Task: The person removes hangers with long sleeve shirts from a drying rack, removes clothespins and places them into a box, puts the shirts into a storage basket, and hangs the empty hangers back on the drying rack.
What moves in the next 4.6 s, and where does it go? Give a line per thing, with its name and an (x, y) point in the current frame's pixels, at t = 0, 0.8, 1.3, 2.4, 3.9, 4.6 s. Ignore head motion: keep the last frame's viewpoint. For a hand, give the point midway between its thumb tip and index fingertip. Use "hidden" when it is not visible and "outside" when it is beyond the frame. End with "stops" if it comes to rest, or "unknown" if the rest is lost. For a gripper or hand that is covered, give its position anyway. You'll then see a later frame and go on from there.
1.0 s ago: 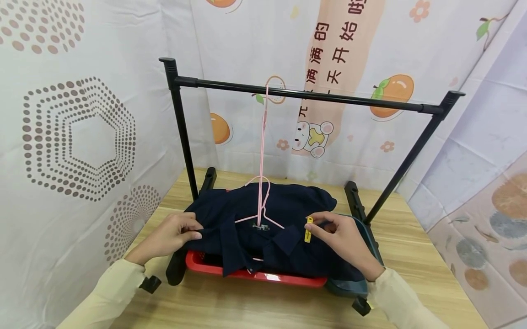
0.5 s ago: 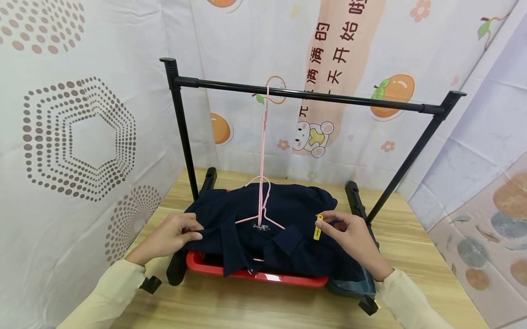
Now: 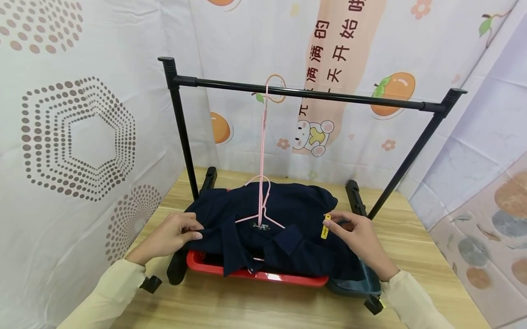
yellow clothespin: (325, 228) (341, 230) (346, 236) (357, 243) hidden hidden
right hand: (325, 221) (341, 224) (347, 229) (358, 238) (342, 234) (324, 246)

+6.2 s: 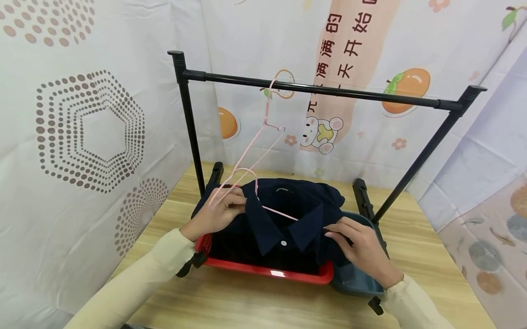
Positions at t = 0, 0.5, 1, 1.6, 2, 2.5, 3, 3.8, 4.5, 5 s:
pink wire hanger: (263, 206) (253, 203) (250, 201) (249, 202) (247, 199) (247, 201) (250, 201) stops
left hand: (244, 212) (238, 209) (233, 204) (232, 206) (231, 206) (232, 207) stops
right hand: (328, 235) (344, 224) (336, 221) (333, 222) (337, 217) unknown

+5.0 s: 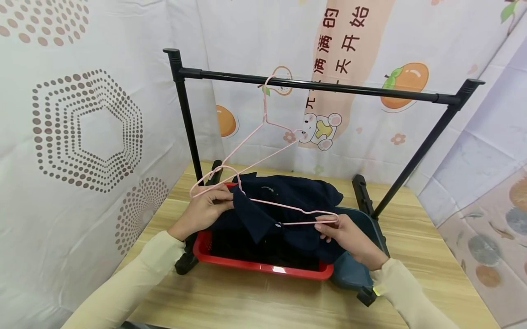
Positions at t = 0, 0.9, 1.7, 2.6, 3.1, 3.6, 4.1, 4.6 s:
pink wire hanger: (252, 200) (252, 203) (265, 201) (277, 202) (291, 199) (303, 198) (316, 192) (329, 181)
left hand: (234, 205) (233, 210) (229, 217) (224, 222) (218, 224) (216, 227) (215, 228) (213, 230)
right hand: (315, 228) (316, 222) (338, 222) (352, 227) (366, 228) (376, 231) (387, 230) (399, 225)

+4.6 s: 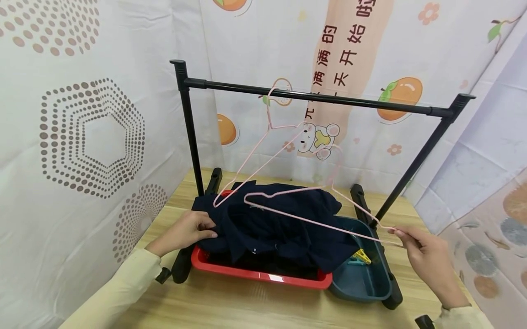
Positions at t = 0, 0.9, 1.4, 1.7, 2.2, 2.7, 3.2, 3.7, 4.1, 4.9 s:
pink wire hanger: (329, 190) (357, 153) (374, 136) (384, 134) (379, 143) stops
left hand: (213, 237) (211, 237) (207, 236) (206, 236) (206, 236) (207, 235) (198, 224) (191, 226) (196, 230) (223, 237)
right hand: (397, 233) (422, 212) (438, 202) (447, 202) (439, 208) (425, 220) (381, 234) (342, 238) (338, 247) (294, 239)

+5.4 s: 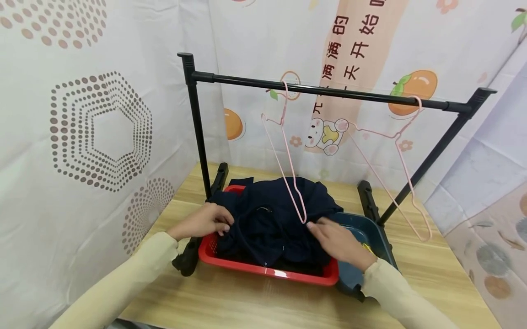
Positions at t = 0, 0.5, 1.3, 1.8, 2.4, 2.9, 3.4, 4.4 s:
left hand: (227, 228) (204, 205) (236, 192) (240, 241) (234, 218) (214, 202) (217, 177) (237, 245)
right hand: (309, 231) (334, 217) (332, 191) (302, 241) (314, 222) (332, 210) (336, 195) (289, 257)

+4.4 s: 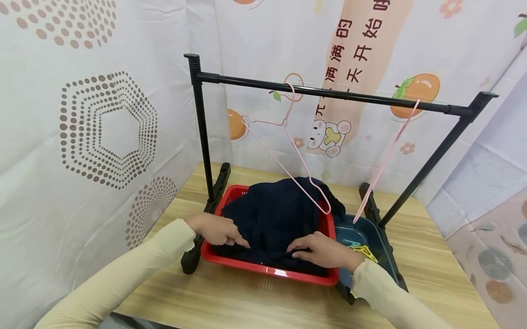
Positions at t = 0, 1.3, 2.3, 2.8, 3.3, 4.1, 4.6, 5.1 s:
left hand: (239, 244) (249, 190) (238, 231) (249, 187) (246, 193) (230, 247) (232, 250) (245, 194)
right hand: (290, 256) (316, 198) (308, 254) (332, 204) (329, 203) (305, 250) (302, 262) (312, 203)

